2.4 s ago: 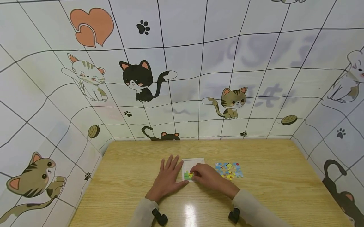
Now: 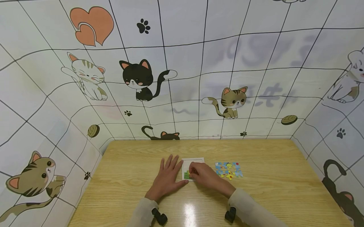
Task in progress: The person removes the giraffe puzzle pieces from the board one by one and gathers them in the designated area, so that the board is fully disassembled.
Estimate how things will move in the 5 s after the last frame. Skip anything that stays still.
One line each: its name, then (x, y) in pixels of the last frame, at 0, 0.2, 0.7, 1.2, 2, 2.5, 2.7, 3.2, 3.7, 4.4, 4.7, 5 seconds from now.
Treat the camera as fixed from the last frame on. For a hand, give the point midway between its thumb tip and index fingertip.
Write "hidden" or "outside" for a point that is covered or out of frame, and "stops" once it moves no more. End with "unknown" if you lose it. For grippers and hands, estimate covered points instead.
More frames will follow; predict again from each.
green corner puzzle piece with yellow patch: (187, 175) (187, 175) (197, 172) (211, 173) (220, 181) (221, 182) (220, 182) (221, 182) (221, 182) hidden hidden hidden
right hand: (192, 175) (191, 175) (202, 172) (215, 174) (225, 181) (225, 181) (225, 182) (224, 182) (225, 182) (215, 179) (209, 177) (203, 176)

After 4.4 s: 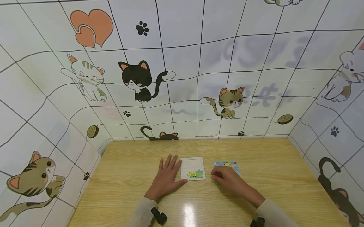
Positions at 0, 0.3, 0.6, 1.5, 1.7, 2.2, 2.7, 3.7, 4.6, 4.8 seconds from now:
yellow and green giraffe legs puzzle piece: (192, 175) (192, 175) (192, 175) (192, 175) (192, 175) (192, 174) (192, 174) (203, 165) (219, 169) (221, 172)
right hand: (214, 178) (208, 176) (202, 175) (197, 176) (197, 176) (197, 176) (197, 175) (208, 164) (224, 169) (226, 171)

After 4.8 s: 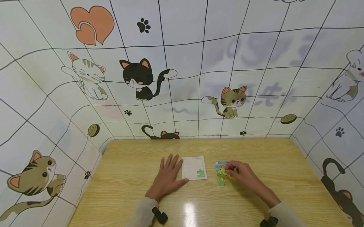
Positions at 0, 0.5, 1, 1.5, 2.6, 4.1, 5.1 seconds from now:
yellow and green giraffe legs puzzle piece: (222, 172) (227, 178) (229, 180) stops
right hand: (228, 171) (232, 177) (234, 179) (234, 179) (236, 180) (220, 174) (204, 173)

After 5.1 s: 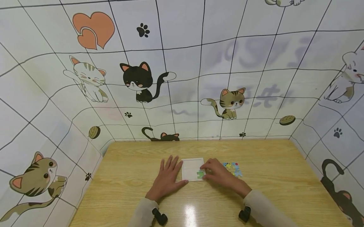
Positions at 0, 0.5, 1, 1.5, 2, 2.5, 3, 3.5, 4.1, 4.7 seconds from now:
light green corner puzzle piece: (201, 175) (201, 175) (201, 175) (201, 174) (204, 173) (217, 171) (231, 170) (240, 174) (240, 181) (240, 181)
right hand: (204, 174) (202, 175) (203, 176) (203, 173) (206, 171) (219, 168) (232, 168) (243, 171) (243, 177) (242, 178)

